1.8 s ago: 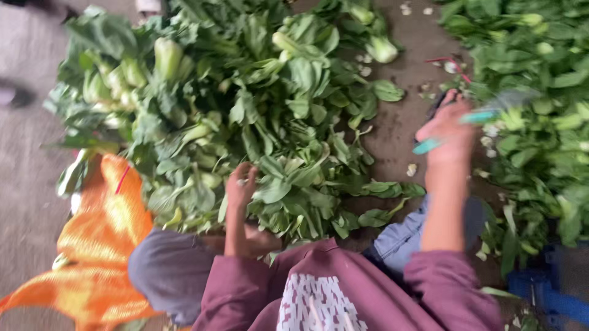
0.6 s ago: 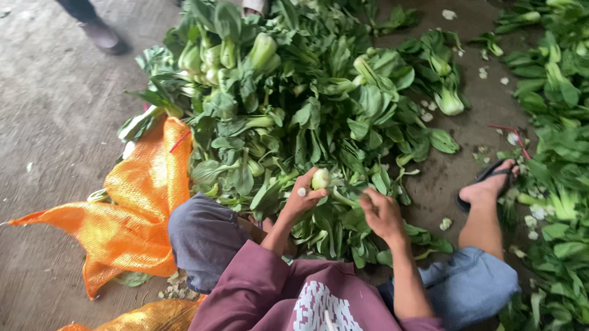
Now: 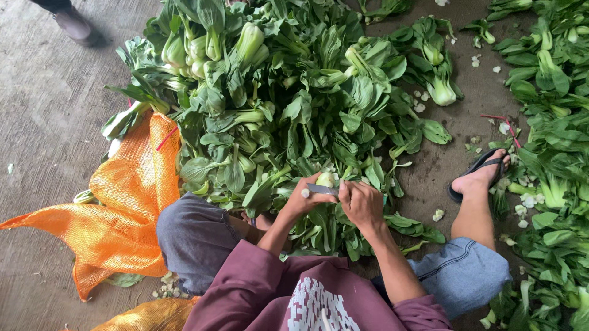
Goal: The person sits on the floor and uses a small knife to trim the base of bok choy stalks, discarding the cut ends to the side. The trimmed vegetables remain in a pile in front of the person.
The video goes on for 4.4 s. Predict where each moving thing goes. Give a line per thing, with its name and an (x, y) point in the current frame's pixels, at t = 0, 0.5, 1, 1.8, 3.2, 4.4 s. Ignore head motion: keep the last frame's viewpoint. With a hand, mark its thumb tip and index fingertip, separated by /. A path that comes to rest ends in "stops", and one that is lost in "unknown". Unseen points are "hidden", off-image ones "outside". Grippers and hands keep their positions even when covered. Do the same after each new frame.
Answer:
small knife with teal handle: (324, 190) (352, 177) (425, 166) (366, 186) (375, 182) (370, 178)
bok choy head: (325, 184) (335, 197) (384, 184) (360, 199) (369, 194) (363, 186)
bok choy head: hidden hidden (236, 160) (293, 167) (320, 181) (320, 178)
left hand: (336, 199)/(328, 187) (335, 180)/(341, 176) (245, 161)/(247, 143) (294, 166)/(285, 149) (321, 192)/(324, 168) (318, 180)/(324, 162)
right hand: (343, 184)/(344, 189) (345, 191)/(344, 183) (406, 171)/(409, 161) (343, 202)/(355, 196) (356, 196)/(363, 190) (349, 190)/(354, 178)

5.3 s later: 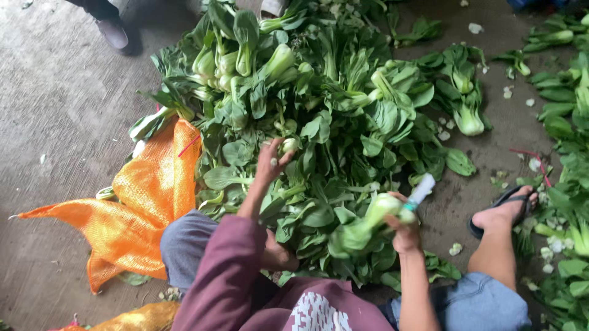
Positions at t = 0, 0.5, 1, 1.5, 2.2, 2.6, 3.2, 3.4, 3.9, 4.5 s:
small knife with teal handle: (415, 200) (347, 227) (353, 228) (365, 225) (348, 238) (339, 271) (394, 215) (395, 218) (382, 229) (371, 226)
bok choy head: (403, 217) (350, 243) (361, 241) (358, 223) (329, 225) (318, 253) hidden hidden hidden hidden
bok choy head: (289, 149) (335, 208) (341, 220) (344, 221) (323, 216) (313, 245) hidden hidden hidden hidden
left hand: (295, 151)/(285, 137) (343, 221)/(335, 200) (344, 229)/(343, 213) (346, 230)/(344, 207) (309, 203)/(325, 206) (289, 186)/(288, 184) (344, 218)/(339, 197) (317, 219)/(313, 201) (266, 121)/(232, 125) (285, 137)/(271, 129)
right hand: (386, 218)/(387, 196) (344, 240)/(352, 222) (358, 234)/(362, 220) (348, 227)/(355, 214) (329, 247)/(336, 230) (330, 263)/(329, 263) (389, 208)/(382, 204) (376, 215)/(373, 208) (373, 226)/(370, 219) (361, 223)/(360, 218)

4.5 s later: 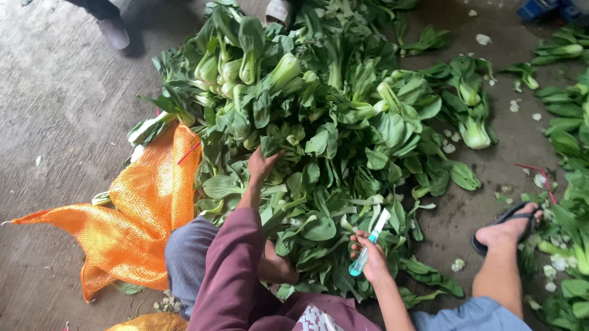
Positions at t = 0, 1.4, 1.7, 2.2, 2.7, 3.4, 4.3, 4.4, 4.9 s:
small knife with teal handle: (370, 241) (381, 247) (380, 261) (403, 286) (380, 252) (410, 252) (351, 257) (349, 263) (360, 252)
small slender bok choy: hidden hidden (327, 223) (350, 247) (348, 250) (394, 223) hidden hidden hidden
left hand: (285, 148)/(271, 140) (310, 216)/(299, 197) (328, 232)/(324, 217) (348, 261)/(348, 246) (348, 261)/(348, 245) (316, 237)/(316, 227) (341, 267)/(337, 235) (338, 268)/(337, 240) (336, 276)/(332, 250)
right hand: (360, 237)/(358, 232) (368, 243)/(367, 237) (375, 247)/(369, 247) (369, 254)/(368, 262) (381, 244)/(374, 261) (399, 244)/(395, 235) (347, 266)/(356, 257) (345, 269)/(355, 260) (362, 264)/(368, 257)

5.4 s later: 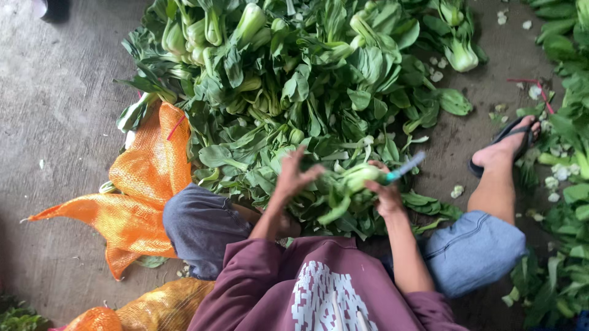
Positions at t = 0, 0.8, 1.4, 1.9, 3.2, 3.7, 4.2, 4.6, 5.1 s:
small knife with teal handle: (398, 172) (398, 171) (358, 181) (346, 184) (399, 180) (351, 224) (583, 105) (479, 143) (359, 188)
bok choy head: (354, 184) (357, 186) (351, 193) (351, 197) (326, 177) (342, 184) hidden hidden hidden
bok choy head: hidden (287, 154) (336, 173) (338, 180) (316, 179) (331, 185) hidden hidden hidden
plump bok choy head: hidden hidden (294, 142) (294, 142) (294, 142) (294, 142) (292, 137) (315, 145) (343, 177)
left hand: (321, 172)/(303, 147) (289, 152)/(286, 140) (339, 182)/(333, 162) (345, 189)/(337, 168) (332, 172)/(336, 171) (320, 152)/(338, 163) (304, 140)/(289, 135) (324, 160)/(315, 134) (352, 193)/(349, 173)
right hand: (366, 186)/(369, 166) (371, 186)/(366, 167) (344, 203)/(354, 183) (346, 205)/(353, 184) (383, 177)/(381, 182) (346, 185)/(338, 189) outside (377, 156)/(369, 165) (373, 179)/(376, 191)

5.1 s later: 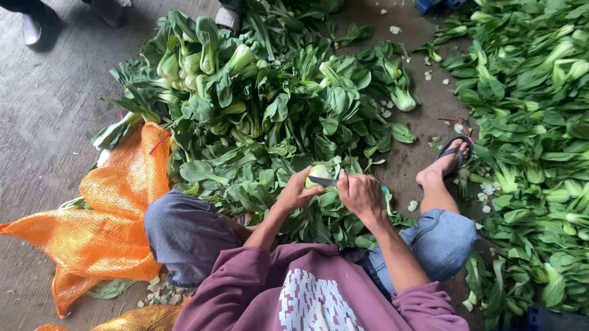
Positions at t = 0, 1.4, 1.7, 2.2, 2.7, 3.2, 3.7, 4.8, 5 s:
small knife with teal handle: (331, 183) (353, 195) (497, 116) (398, 128) (318, 137) (358, 203) hidden (346, 178) (372, 164)
plump bok choy head: (318, 178) (325, 206) hidden hidden hidden hidden hidden hidden hidden
bok choy head: hidden hidden hidden hidden (285, 122) (284, 174) (301, 164) (332, 188) (352, 182)
left hand: (326, 189)/(322, 175) (281, 164)/(280, 173) (304, 179)/(300, 182) (312, 176)/(309, 177) (268, 155)/(288, 156) (290, 165)/(288, 164) (300, 169)/(306, 169) (319, 178)/(329, 181) (296, 161)/(292, 163)
right hand: (342, 173)/(345, 187) (340, 193)/(340, 184) (529, 97)/(511, 96) (274, 98)/(298, 67) (305, 135)/(309, 123) (347, 195)/(346, 196) (339, 178)/(338, 183) (333, 188)/(334, 181) (353, 181)/(356, 171)

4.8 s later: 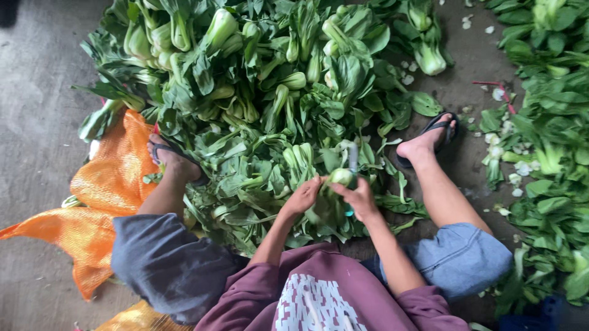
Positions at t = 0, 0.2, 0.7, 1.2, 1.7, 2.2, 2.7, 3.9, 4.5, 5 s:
small knife with teal handle: (352, 175) (383, 165) (381, 164) (341, 187) (318, 186) (357, 179) (378, 174) (366, 191) (340, 185) (534, 120)
bok choy head: (336, 187) (357, 186) (365, 188) (338, 198) (330, 198) (353, 191) (371, 185) (355, 191) (330, 201) hidden
small bok choy head: (293, 164) (290, 162) (283, 162) (287, 172) (300, 180) (303, 182) (359, 178) (343, 198) (323, 193) hidden
small bok choy head: (300, 162) (300, 162) (292, 171) (298, 174) (313, 184) (316, 184) (310, 177) (325, 189) (316, 182) hidden
left hand: (320, 177)/(332, 177) (294, 155)/(290, 154) (290, 155)/(280, 141) (306, 185)/(298, 162) (311, 195)/(304, 165) (318, 197)/(308, 163) (317, 184)/(310, 164) (326, 186)/(326, 173) (293, 169)/(314, 173) (318, 159)/(299, 151)
right hand: (337, 188)/(339, 177) (359, 185)/(364, 171) (360, 188)/(364, 179) (324, 202)/(334, 186) (325, 202)/(330, 184) (340, 198)/(342, 184) (353, 187)/(360, 168) (345, 184)/(348, 180) (324, 211)/(326, 195) (535, 111)/(526, 103)

